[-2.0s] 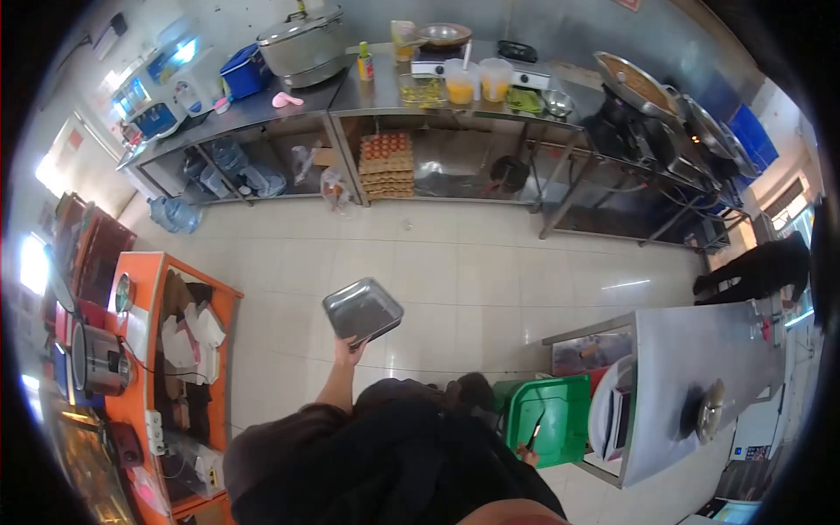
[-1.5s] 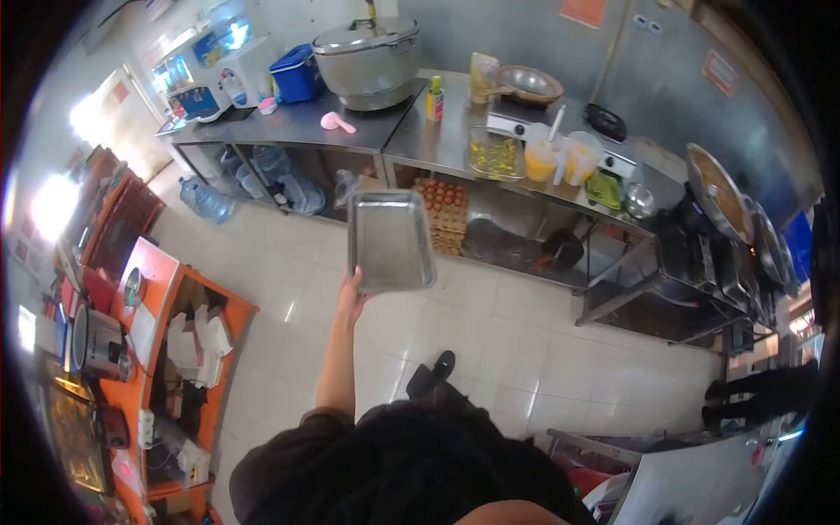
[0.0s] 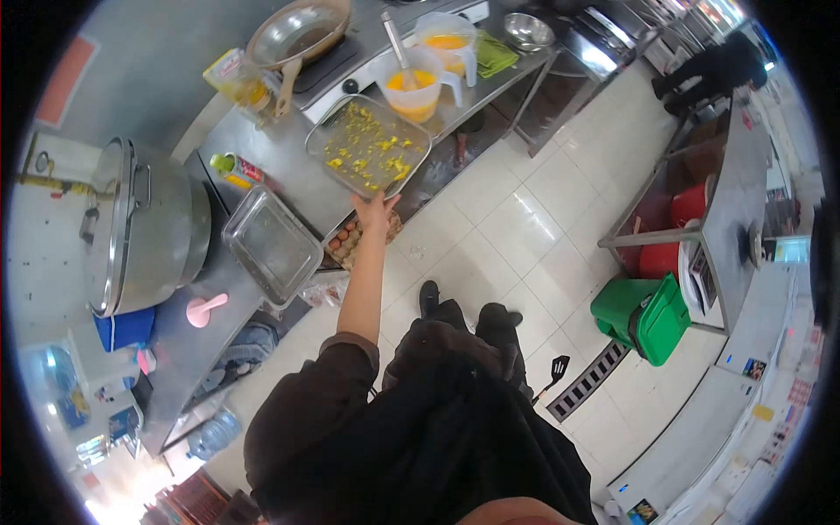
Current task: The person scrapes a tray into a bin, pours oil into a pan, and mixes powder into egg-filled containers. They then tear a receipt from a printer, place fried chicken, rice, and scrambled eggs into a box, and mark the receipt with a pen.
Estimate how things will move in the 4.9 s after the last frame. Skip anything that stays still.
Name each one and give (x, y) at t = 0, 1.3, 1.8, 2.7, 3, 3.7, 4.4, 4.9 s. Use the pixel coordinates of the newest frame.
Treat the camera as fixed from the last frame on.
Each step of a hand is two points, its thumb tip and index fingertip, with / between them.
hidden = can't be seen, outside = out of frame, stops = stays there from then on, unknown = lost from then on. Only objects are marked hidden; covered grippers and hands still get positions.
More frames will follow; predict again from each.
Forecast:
wire mesh tray: (369, 147) (730, 340) (726, 346) (707, 350) (708, 354) (699, 376) (680, 335) (679, 335)
black slotted spatula: (549, 383) (724, 377) (723, 370) (714, 366) (715, 362) (716, 407) (683, 363) (695, 354)
left hand: (385, 191)/(370, 185) (704, 350)/(713, 335) (704, 348)/(710, 336) (689, 359)/(692, 343) (690, 362)/(693, 348) (685, 362)/(691, 357) (670, 333)/(675, 320) (668, 341)/(673, 325)
right hand: (531, 403)/(525, 410) (715, 393)/(711, 396) (717, 390)/(716, 391) (709, 382)/(706, 385) (710, 376)/(707, 379) (713, 420)/(708, 419) (684, 374)/(683, 373) (697, 365)/(695, 361)

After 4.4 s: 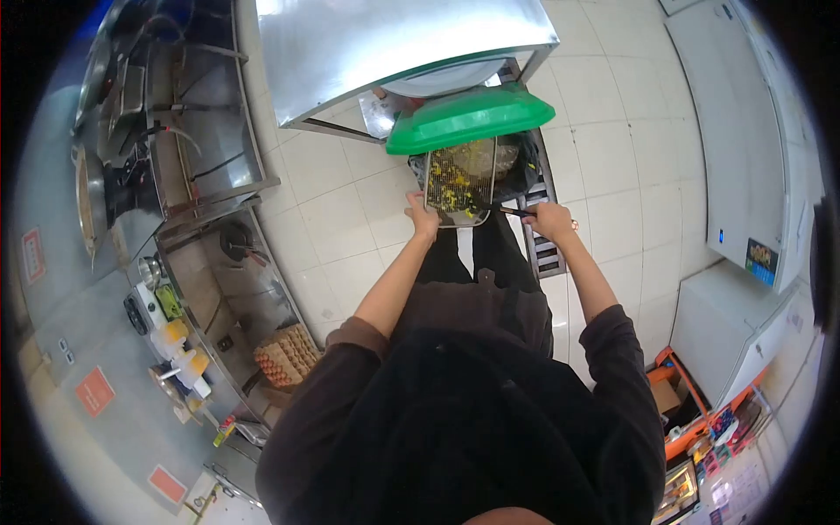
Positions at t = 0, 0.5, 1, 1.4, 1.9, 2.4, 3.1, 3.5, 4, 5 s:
wire mesh tray: (461, 181) (465, 177) (467, 179) (467, 174) (471, 175) (481, 173) (452, 183) (456, 187) (458, 185) (471, 178)
black slotted spatula: (503, 210) (505, 180) (494, 165) (505, 154) (499, 161) (503, 179) (512, 172) (494, 191) (500, 170) (519, 175)
left hand: (433, 214)/(421, 192) (451, 215)/(431, 195) (452, 213)/(431, 195) (454, 210)/(436, 194) (460, 210)/(438, 195) (468, 201)/(447, 196) (445, 217)/(418, 210) (426, 210)/(413, 190) (432, 184)/(426, 156) (458, 206)/(477, 196)
right hand: (524, 221)/(526, 213) (529, 187)/(526, 177) (519, 166)/(520, 160) (523, 166)/(524, 159) (522, 168)/(528, 171) (520, 183)/(528, 184) (524, 180)/(530, 172) (519, 186)/(514, 173) (520, 167)/(524, 159) (541, 192)/(538, 180)

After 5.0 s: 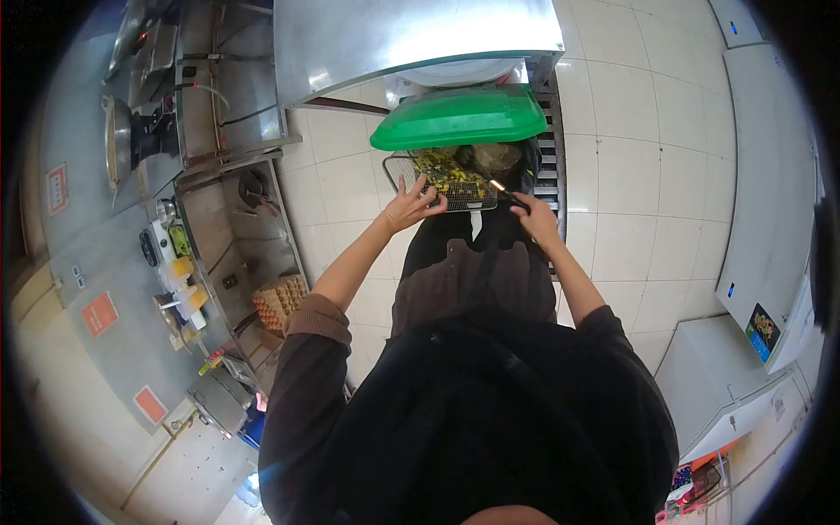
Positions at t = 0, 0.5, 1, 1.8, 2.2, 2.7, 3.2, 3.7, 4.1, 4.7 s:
wire mesh tray: (444, 180) (439, 182) (438, 185) (430, 176) (425, 182) (420, 181) (426, 180) (419, 182) (431, 183) (428, 187)
black slotted spatula: (495, 185) (476, 186) (466, 177) (479, 179) (477, 182) (489, 200) (486, 191) (486, 188) (483, 169) (493, 175)
right hand: (513, 206)/(515, 193) (503, 209)/(501, 194) (492, 199)/(490, 183) (501, 201)/(501, 186) (502, 204)/(500, 188) (520, 219)/(518, 202) (516, 213)/(516, 198) (511, 210)/(513, 195) (505, 189)/(505, 174) (512, 192)/(515, 181)

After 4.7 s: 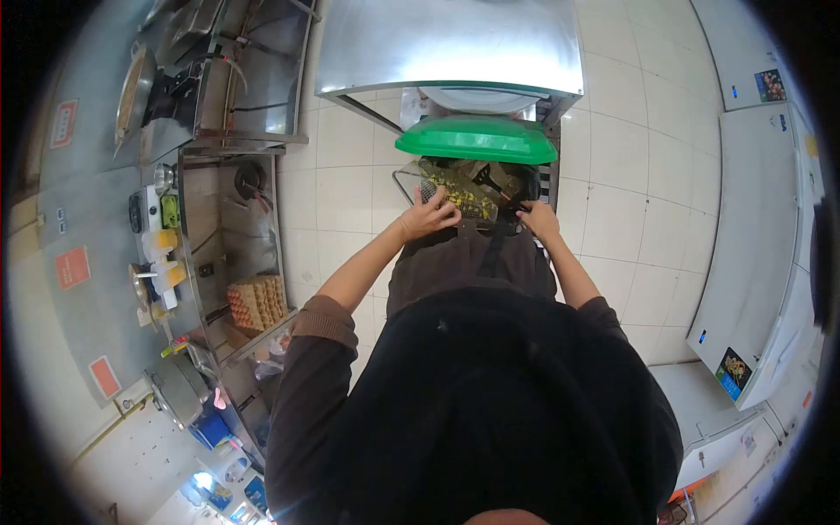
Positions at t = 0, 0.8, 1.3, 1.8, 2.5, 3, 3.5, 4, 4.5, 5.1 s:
wire mesh tray: (446, 193) (436, 191) (439, 193) (440, 196) (422, 209) (369, 233) (283, 362) (207, 373) (209, 358) (198, 361)
black slotted spatula: (503, 194) (512, 211) (519, 213) (541, 214) (480, 242) (452, 312) (290, 273) (186, 317) (178, 334) (171, 333)
left hand: (444, 218)/(457, 211) (425, 209)/(440, 194) (431, 206)/(440, 193) (412, 219)/(425, 200) (402, 239)/(409, 228) (339, 275)/(328, 262) (294, 380)/(295, 385) (215, 392)/(218, 393) (215, 384)/(215, 385) (173, 351)/(175, 350)
right hand: (517, 212)/(521, 203) (535, 235)/(532, 217) (542, 236)/(539, 218) (557, 235)/(560, 222) (511, 267)/(514, 246) (482, 292)/(497, 275) (337, 262)/(338, 251) (204, 304)/(198, 299) (193, 322)/(187, 318) (136, 271)/(138, 268)

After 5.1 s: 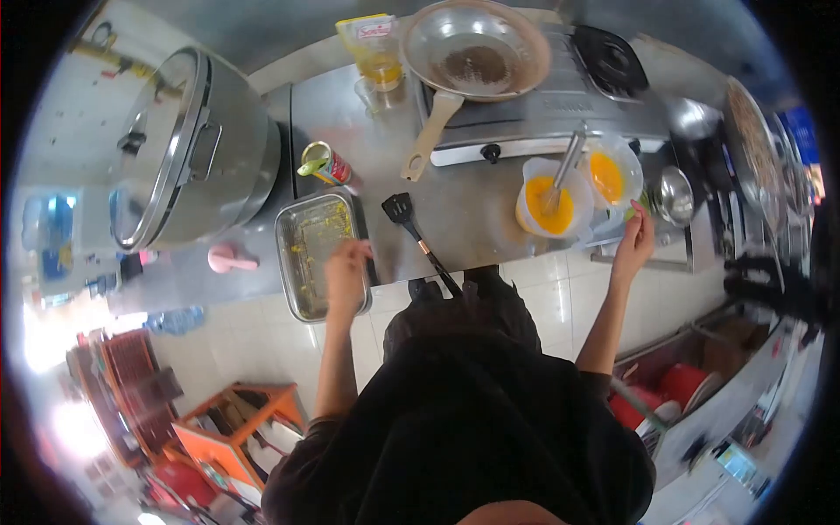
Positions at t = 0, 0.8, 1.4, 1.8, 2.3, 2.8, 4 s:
black slotted spatula: (423, 245) (434, 236) (423, 221) stops
yellow cooking oil pouch: (373, 54) (373, 54) (373, 54) (373, 54) (375, 50) (352, 9) (441, 122)
left hand: (362, 248)/(366, 252) (450, 236)/(434, 249) (451, 307)/(466, 283) (361, 224)/(365, 229) (364, 22)/(361, 2) outside (457, 43)/(454, 39)
right hand: (637, 215)/(632, 204) (507, 248)/(502, 252) (484, 164)/(490, 158) (494, 161)/(501, 158) (499, 161)/(509, 146) (517, 163)/(520, 171) (481, 120)/(456, 117)

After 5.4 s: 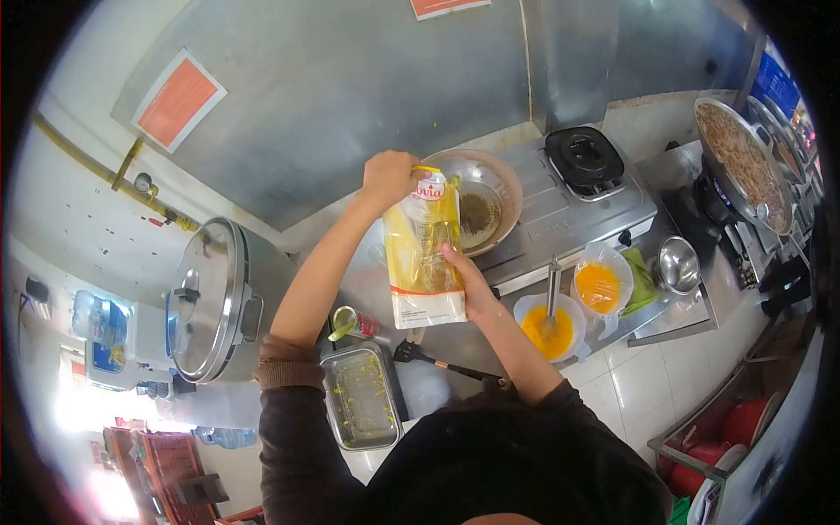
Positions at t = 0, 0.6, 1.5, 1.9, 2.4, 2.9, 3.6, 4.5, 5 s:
yellow cooking oil pouch: (424, 249) (403, 249) (339, 215) (344, 251) stops
yellow seasoning can: (354, 323) (354, 323) (354, 323) (354, 323) (354, 323) (322, 343) (376, 397) (498, 365) (506, 355)
green-handled spoon: (340, 331) (340, 331) (340, 331) (340, 331) (340, 331) (320, 371) (353, 478) (579, 396) (583, 352)
left hand: (427, 172)/(417, 167) (397, 160)/(388, 159) (311, 198)/(308, 201) (312, 236)/(303, 222) (420, 513)/(423, 501) (324, 450)/(293, 434) (373, 400)/(336, 390) (504, 370)/(481, 356) (514, 370)/(492, 352)
right hand: (446, 245)/(429, 246) (436, 275)/(419, 269) (576, 439)/(571, 434) (554, 448)/(546, 447) (366, 359)/(373, 323) (311, 371)/(300, 322) (375, 472)/(352, 458) (582, 396)/(576, 380) (611, 334)/(599, 327)

